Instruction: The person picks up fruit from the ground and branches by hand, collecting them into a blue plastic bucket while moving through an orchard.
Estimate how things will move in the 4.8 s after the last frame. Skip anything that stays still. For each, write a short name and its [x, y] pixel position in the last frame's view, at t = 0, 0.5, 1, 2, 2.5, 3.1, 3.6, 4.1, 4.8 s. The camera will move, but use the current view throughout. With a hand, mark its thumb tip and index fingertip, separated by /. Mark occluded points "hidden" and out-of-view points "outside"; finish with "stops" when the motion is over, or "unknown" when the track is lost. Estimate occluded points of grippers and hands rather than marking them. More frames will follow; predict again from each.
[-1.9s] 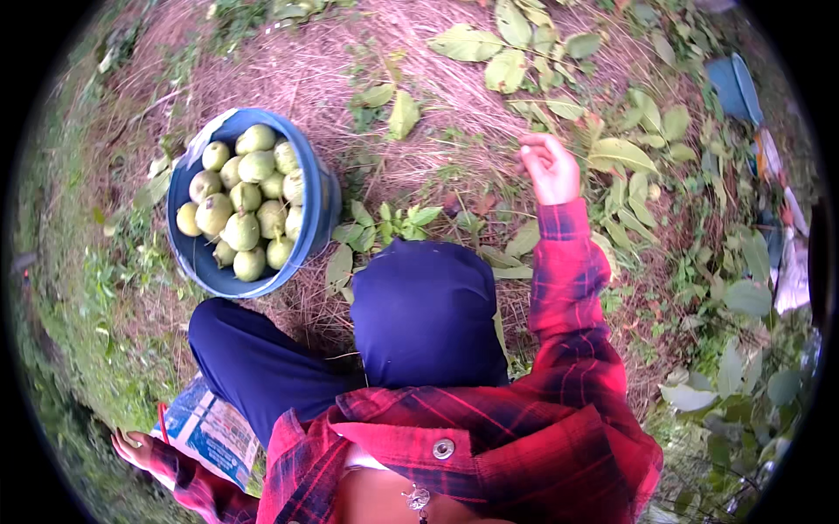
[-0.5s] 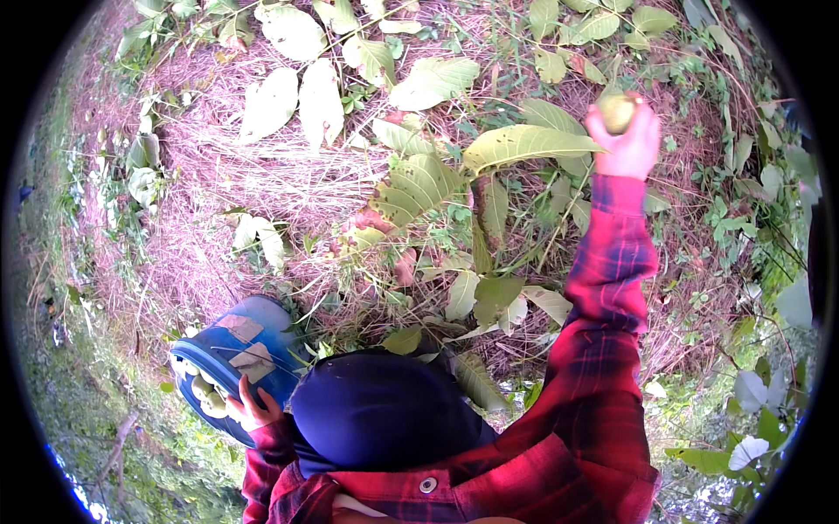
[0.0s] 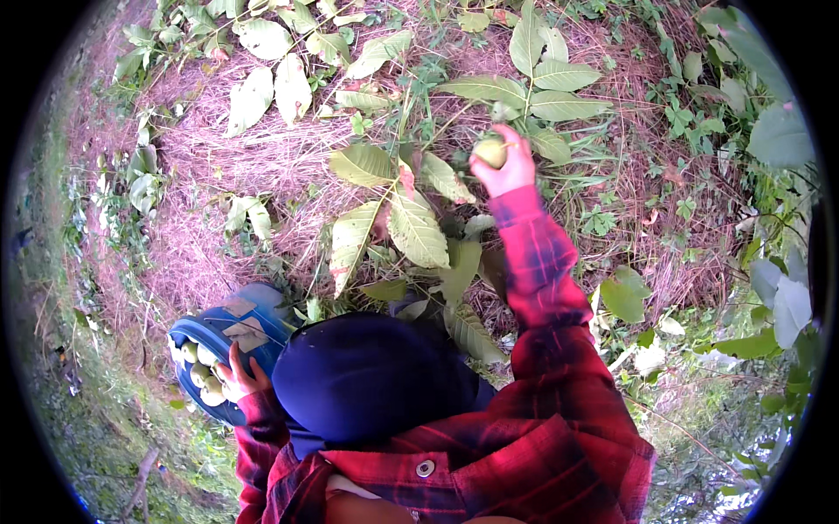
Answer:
fallen branch with large leaves: [439, 164] [420, 156] stops
green round fruit: [490, 153] [587, 102] [528, 149] [233, 413] [130, 327] hidden hidden hidden hidden
dark rotten fruit: hidden hidden hidden [192, 412] outside hidden hidden hidden hidden
left hand: [250, 359]/[233, 341] [251, 362]/[240, 346] [250, 366]/[243, 347] [220, 436]/[168, 411] outside outside [269, 437]/[232, 433] [233, 435]/[228, 430] [246, 353]/[231, 340]
right hand: [472, 162]/[496, 135] [587, 76]/[585, 75] [557, 42]/[558, 31] [181, 417]/[185, 378] [99, 352]/[108, 337] [123, 349]/[112, 340] [282, 396]/[262, 387] [363, 273]/[355, 261] [373, 290]/[366, 288]

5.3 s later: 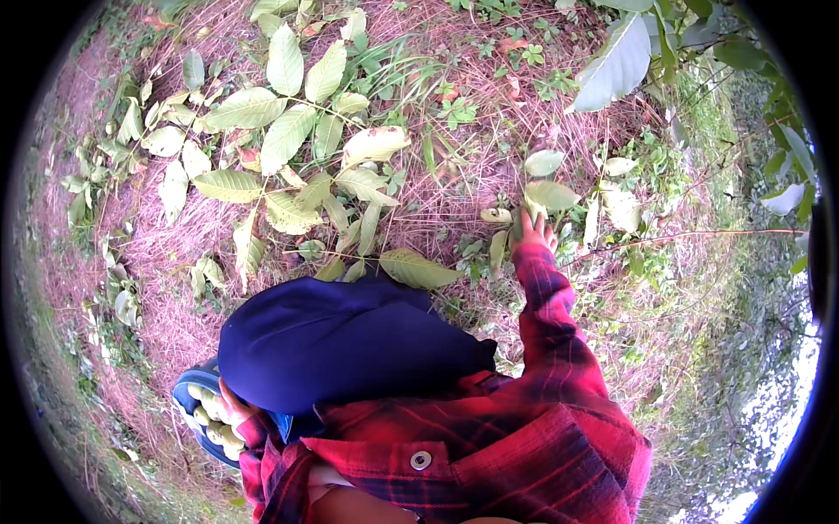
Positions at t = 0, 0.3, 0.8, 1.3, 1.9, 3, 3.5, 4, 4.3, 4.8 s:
blue plastic bucket: [210, 409] [210, 409] [210, 409] [210, 409] [210, 409] [226, 404] [234, 417] [228, 411] [244, 395] [236, 401]
small leafy sprig: [524, 210] [514, 223] [499, 234] [485, 256] hidden hidden hidden hidden hidden hidden
green round fruit: hidden hidden [533, 206] [504, 177] [284, 189] hidden hidden hidden hidden hidden
left hand: [247, 387]/[219, 376] [240, 385]/[224, 372] [243, 398]/[232, 386] [244, 402]/[233, 390] [246, 394]/[220, 384] [243, 450]/[240, 459] [271, 451]/[257, 457] [271, 448]/[257, 452] [277, 444]/[267, 442] [281, 440]/[280, 438]
right hand: [513, 239]/[521, 206] [507, 255]/[511, 247] [539, 194]/[543, 186] [511, 165]/[515, 167] [312, 157]/[252, 178] [190, 349]/[194, 330] [204, 359]/[201, 348] [204, 353]/[199, 339] [233, 323]/[223, 312] [210, 341]/[209, 335]

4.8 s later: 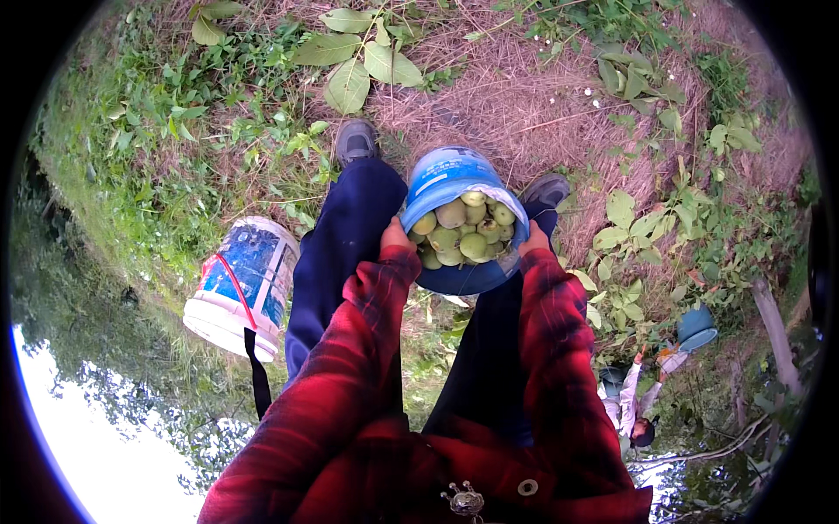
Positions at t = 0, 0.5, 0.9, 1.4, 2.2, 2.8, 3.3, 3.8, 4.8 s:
blue plastic bucket: [463, 223] [524, 191] [633, 201] [651, 200] stops
green speckled fruit: hidden hidden hidden hidden hidden [428, 13] outside outside outside
left hand: [407, 243]/[397, 224] [450, 172]/[448, 151] [619, 157]/[615, 145] [559, 209]/[547, 188] [393, 121]/[387, 111] [402, 35]/outside outside outside outside
right hand: [521, 234]/[524, 225] [568, 228]/[573, 216] [636, 242]/[638, 230] [670, 248]/[679, 240] [406, 54]/[403, 27] outside outside outside outside

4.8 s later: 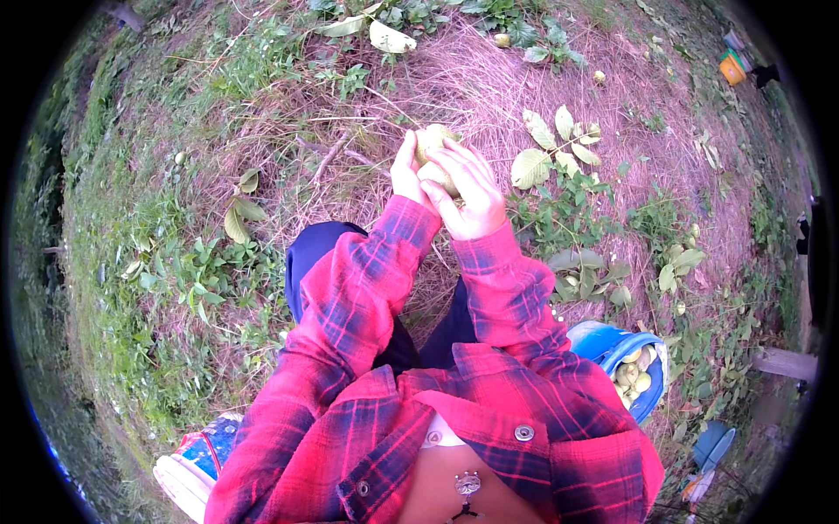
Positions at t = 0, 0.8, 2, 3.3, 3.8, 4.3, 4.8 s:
green speckled fruit: [437, 179] [446, 211] [611, 366] hidden hidden hidden hidden
green round fruit: [437, 141] [436, 182] [608, 337] hidden hidden hidden hidden
green fruit with brown blemish: [589, 180] [589, 180] [589, 180] [589, 180] [589, 180] [583, 190] [597, 215]
green round fruit: [594, 131] [594, 131] [594, 131] [594, 131] [594, 131] [594, 131] [611, 146]
left hand: [409, 132]/[441, 132] [443, 154]/[473, 181] [649, 340]/[630, 363] [529, 254]/[537, 249] [526, 219]/[528, 222] [554, 117]/[557, 120] [586, 140]/[584, 133]
right hand: [430, 183]/[439, 155] [552, 282]/[572, 276] [614, 428]/[617, 434] [604, 435]/[602, 446] [649, 213]/[651, 208] [580, 195]/[591, 185] [602, 214]/[606, 217]

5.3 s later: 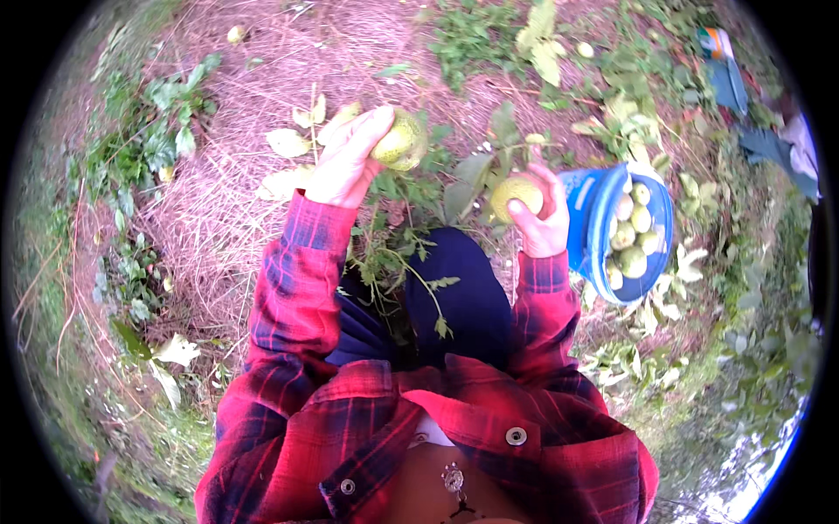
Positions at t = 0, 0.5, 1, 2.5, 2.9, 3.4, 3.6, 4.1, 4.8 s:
white lidded pail with red handle: hidden outside outside outside outside outside outside [511, 509] [520, 513]
green fruit with brown blemish: [516, 199] [641, 337] [636, 345] [598, 396] [595, 389] [570, 411] [555, 471] hidden hidden
green round fruit: [399, 139] [631, 232] [618, 253] stops
left hand: [382, 113]/[401, 113] [623, 247]/[646, 226] [607, 323]/[629, 292] [581, 421]/[614, 389] [582, 412]/[612, 382] [591, 345]/[617, 327] [573, 275]/[608, 265] [573, 259]/[603, 262] [581, 275]/[604, 272]
right hand: [520, 201]/[534, 168] [623, 334]/[666, 330] [614, 342]/[666, 340] [594, 403]/[617, 379] [592, 407]/[614, 376] [578, 427]/[579, 408] [562, 486]/[567, 473] [505, 516]/[499, 516] [517, 499]/[519, 508]

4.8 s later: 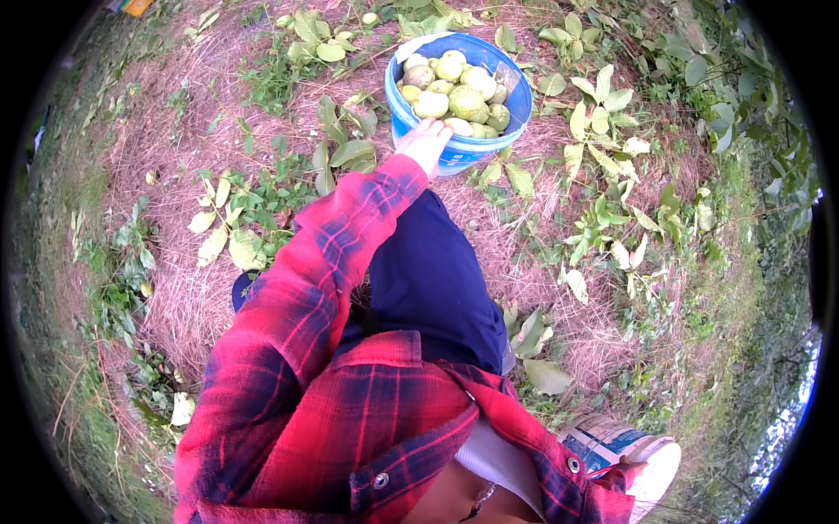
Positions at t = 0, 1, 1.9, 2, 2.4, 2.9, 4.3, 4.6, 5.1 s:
white lidded pail with red handle: [621, 461] [557, 254] hidden hidden hidden hidden [458, 266] stops
green round fruit: hidden [166, 390] [151, 322] [150, 313] [147, 275] [187, 255] [273, 282] [434, 124] hidden
yellow-green round fruit: [147, 288] [147, 288] [147, 288] [147, 288] [147, 288] [147, 291] [336, 207] [490, 69] hidden
left hand: [434, 150]/[452, 131] [295, 277]/[290, 262] [188, 360]/[187, 368] [180, 361]/[176, 369] [173, 262]/[157, 251] [142, 271]/[137, 276] [273, 274]/[279, 270] [261, 354]/[262, 348] [266, 331]/[265, 323]
right hand: [619, 448]/[629, 457] [607, 237]/[624, 213] [426, 74]/[422, 63] [366, 85]/[364, 72] [176, 232]/[186, 231] [212, 213]/[217, 229] [351, 184]/[338, 172] [518, 39]/[520, 34] [520, 102]/[539, 89]

